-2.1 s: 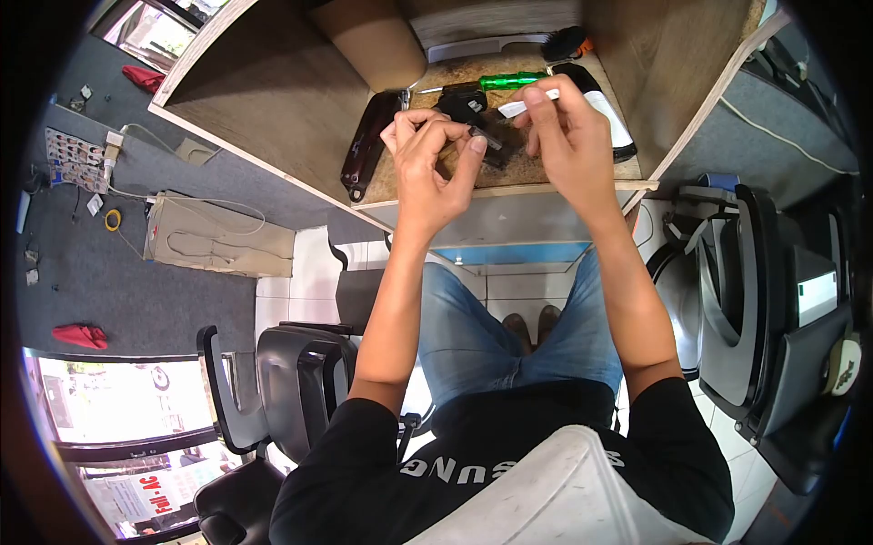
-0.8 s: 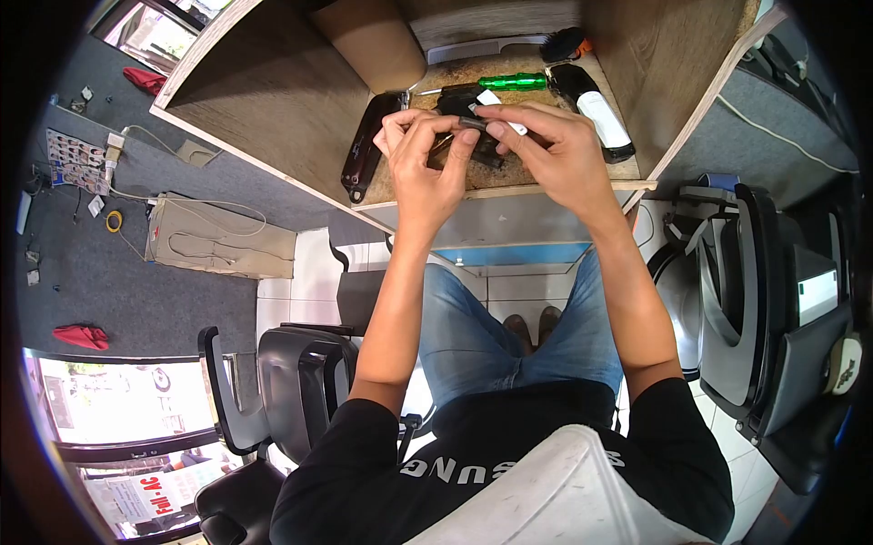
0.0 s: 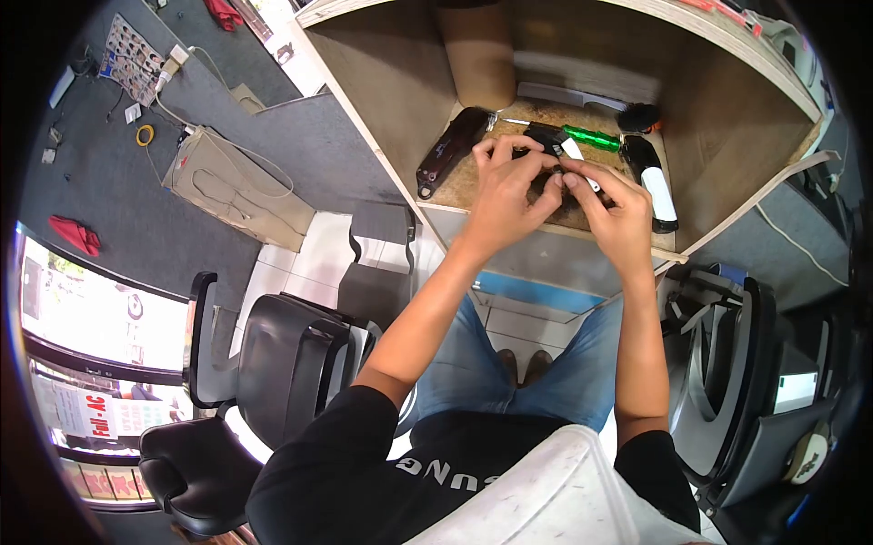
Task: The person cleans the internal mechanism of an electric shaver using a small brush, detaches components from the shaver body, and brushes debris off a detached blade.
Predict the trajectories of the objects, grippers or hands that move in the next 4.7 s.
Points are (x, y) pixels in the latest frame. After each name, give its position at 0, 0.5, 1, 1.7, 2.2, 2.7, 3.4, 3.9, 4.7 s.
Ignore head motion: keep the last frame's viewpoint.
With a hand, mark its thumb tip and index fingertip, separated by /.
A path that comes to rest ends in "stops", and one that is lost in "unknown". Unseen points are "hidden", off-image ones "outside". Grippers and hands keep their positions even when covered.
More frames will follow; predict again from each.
small white cleaning brush: (578, 161) (577, 160) (586, 158) (583, 162) (581, 150) (588, 164) (593, 162) (605, 166) (606, 161)
left hand: (555, 182)/(555, 166) (557, 173)/(553, 165) (567, 178)/(562, 161) (557, 172)/(546, 159) (544, 159)/(538, 158) (544, 159)/(539, 160) (554, 168)/(552, 166) stops
right hand: (570, 178)/(568, 161) (567, 179)/(569, 163) (574, 176)/(577, 159) (572, 176)/(576, 167) (588, 166)/(580, 154) (587, 169)/(587, 159) (591, 170)/(594, 163) (609, 167)/(601, 160) (613, 157)/(605, 155)

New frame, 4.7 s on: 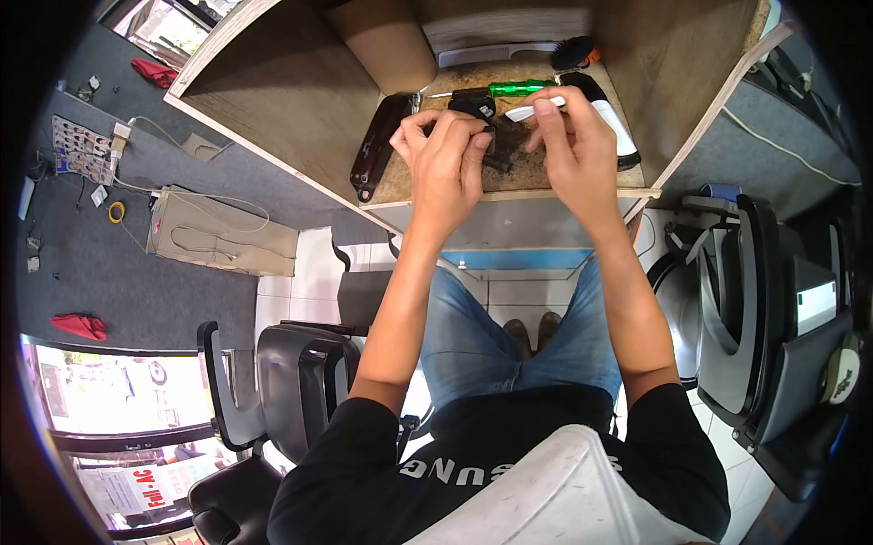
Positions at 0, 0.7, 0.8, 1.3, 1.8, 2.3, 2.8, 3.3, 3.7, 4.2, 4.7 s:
small white cleaning brush: (531, 109) (519, 129) (515, 124) (510, 141) (512, 143) (509, 147) (506, 145) (510, 137) (529, 125) (513, 135) (514, 145)
small dark shaver blade: (490, 135) (484, 143) (482, 143) (479, 140) (477, 140) (476, 142) (475, 142) (478, 144) stops
left hand: (484, 136)/(482, 131) (474, 132)/(473, 137) (473, 132)/(472, 138) (468, 130)/(469, 136) (465, 129)/(466, 135) (464, 129)/(467, 137) (464, 130)/(467, 136) (466, 132)/(468, 139) (465, 131)/(469, 141) (467, 133)/(469, 144) (448, 125)/(455, 144)
right hand: (536, 102)/(530, 102) (527, 123)/(515, 118) (519, 120)/(513, 119) (511, 142)/(511, 135) (513, 143)/(512, 137) (511, 146)/(508, 143) (505, 145)/(507, 139) (511, 137)/(512, 130) (537, 112)/(532, 113) (486, 159)/(487, 123) (484, 172)/(491, 130)

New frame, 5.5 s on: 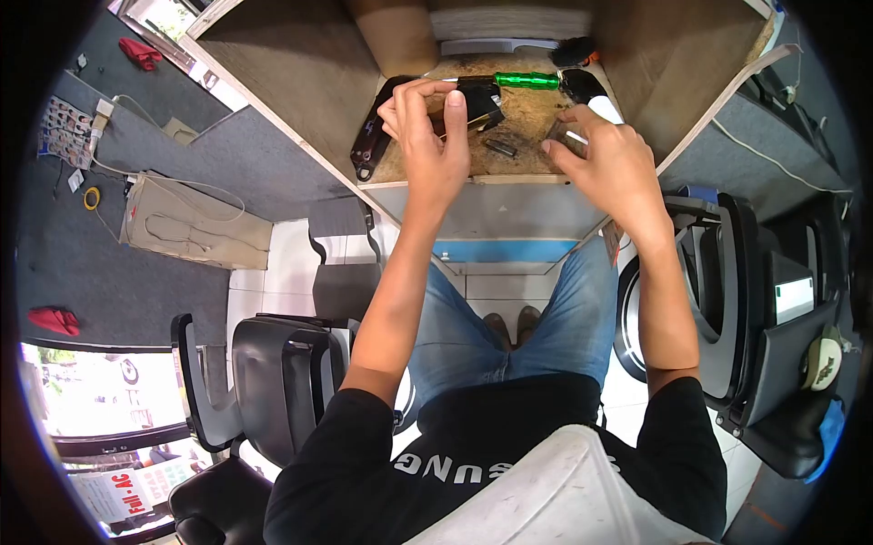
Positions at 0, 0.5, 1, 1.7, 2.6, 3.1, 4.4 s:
small white cleaning brush: (576, 138) (568, 130) (531, 145) (542, 134) (563, 207) (539, 223) (545, 227)
small dark shaver blade: (501, 146) (501, 146) (501, 145) (487, 121) (480, 217) (496, 234) (512, 251)
left hand: (462, 96)/(452, 91) (460, 97)/(445, 83) (462, 96)/(448, 83) (465, 111)/(465, 99) (477, 217)/(473, 219) (493, 236)/(491, 241) (511, 253)/(505, 256)
right hand: (553, 148)/(570, 134) (555, 135)/(567, 114) (518, 154)/(524, 145) (498, 133)/(499, 133) (563, 193)/(546, 193) (546, 212)/(534, 214) (550, 217)/(538, 220)

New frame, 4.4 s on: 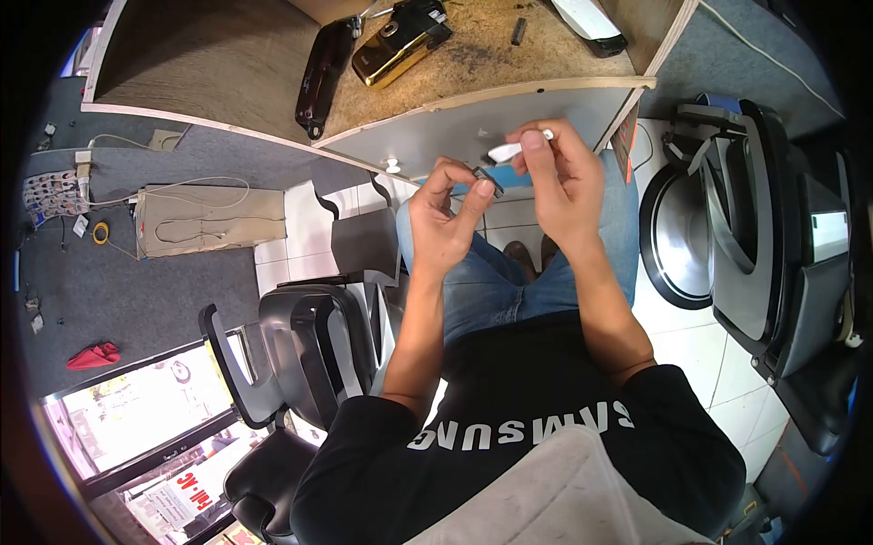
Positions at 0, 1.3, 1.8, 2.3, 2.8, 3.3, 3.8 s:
small white cleaning brush: (517, 147) (514, 152) (533, 154) (528, 159) (535, 162) (538, 151) (522, 163)
small dark shaver blade: (487, 181) (467, 178) (472, 163) (468, 152) (477, 164) (490, 176) (485, 171)
left hand: (487, 183)/(482, 187) (448, 171)/(478, 179) (449, 172)/(482, 163) (470, 164)/(471, 148) (481, 172)/(480, 165) (491, 181)/(493, 175) (482, 176)/(482, 172)
right hand: (518, 135)/(509, 140) (491, 150)/(479, 151) (486, 159)/(484, 158) (487, 152)/(486, 161) (543, 131)/(512, 144) (538, 136)/(519, 145) (519, 145)/(510, 159)

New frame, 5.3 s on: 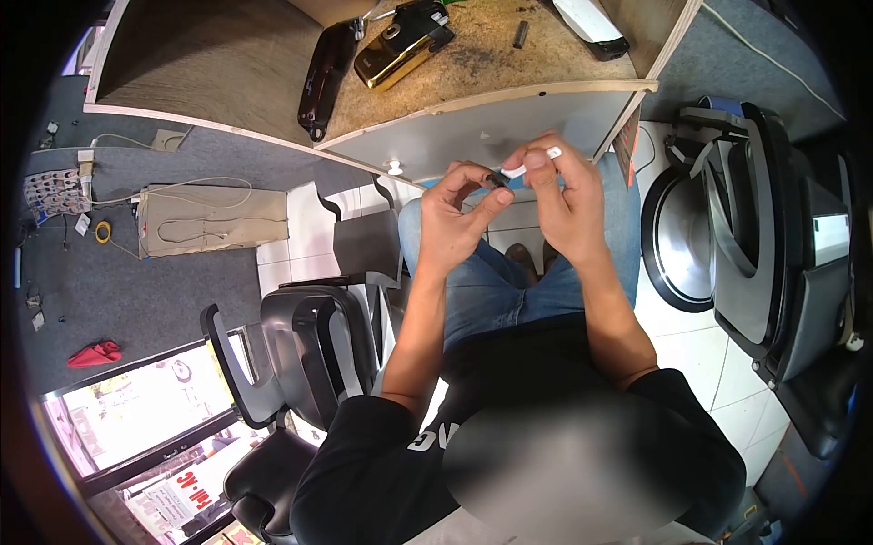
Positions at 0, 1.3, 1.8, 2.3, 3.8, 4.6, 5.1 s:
small white cleaning brush: (527, 165) (546, 147) (513, 167) (541, 143) (534, 154) (524, 160) (515, 170)
left hand: (510, 197)/(500, 184) (511, 190)/(493, 182) (498, 178)/(488, 167) (496, 182)/(488, 176) (491, 181)/(495, 177) (474, 173)/(485, 167) (473, 174)/(482, 168)
right hand: (520, 152)/(513, 164) (543, 129)/(530, 143) (514, 153)/(508, 158) (531, 138)/(524, 139) (534, 141)/(517, 149) (522, 151)/(512, 160) (517, 156)/(504, 165)

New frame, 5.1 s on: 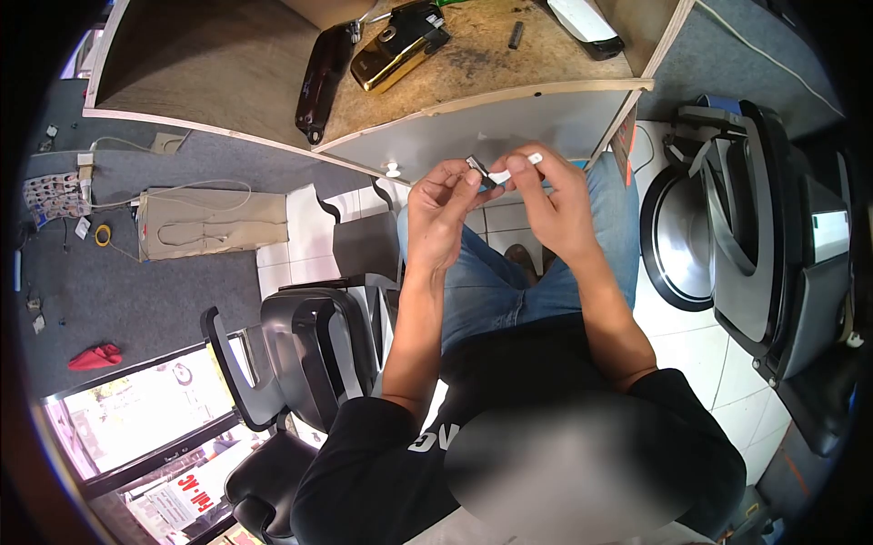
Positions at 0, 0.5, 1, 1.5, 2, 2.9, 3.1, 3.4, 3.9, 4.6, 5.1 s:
small white cleaning brush: (511, 170) (531, 155) (522, 154) (529, 157) (518, 182) (539, 156) (526, 162) (524, 164) (544, 157) (543, 160) (544, 148)
small dark shaver blade: (480, 172) (489, 180) (493, 185) (485, 182) (483, 172) (498, 174) (497, 174) (498, 175) (495, 174) (498, 170) (487, 167)
left hand: (471, 174)/(480, 169) (480, 181)/(491, 175) (486, 188)/(496, 182) (477, 182)/(491, 182) (477, 178)/(483, 169) (495, 182)/(492, 172) (494, 182)/(491, 172) (497, 183)/(492, 173) (495, 182)/(490, 172) (497, 179)/(491, 165) (489, 171)/(482, 160)
right hand: (514, 157)/(501, 166) (533, 140)/(514, 150) (530, 134)/(507, 152) (534, 142)/(512, 154) (516, 169)/(500, 181) (536, 140)/(523, 153) (532, 144)/(519, 157) (530, 146)/(519, 159) (541, 139)/(530, 153) (541, 142)/(527, 157) (553, 131)/(528, 141)

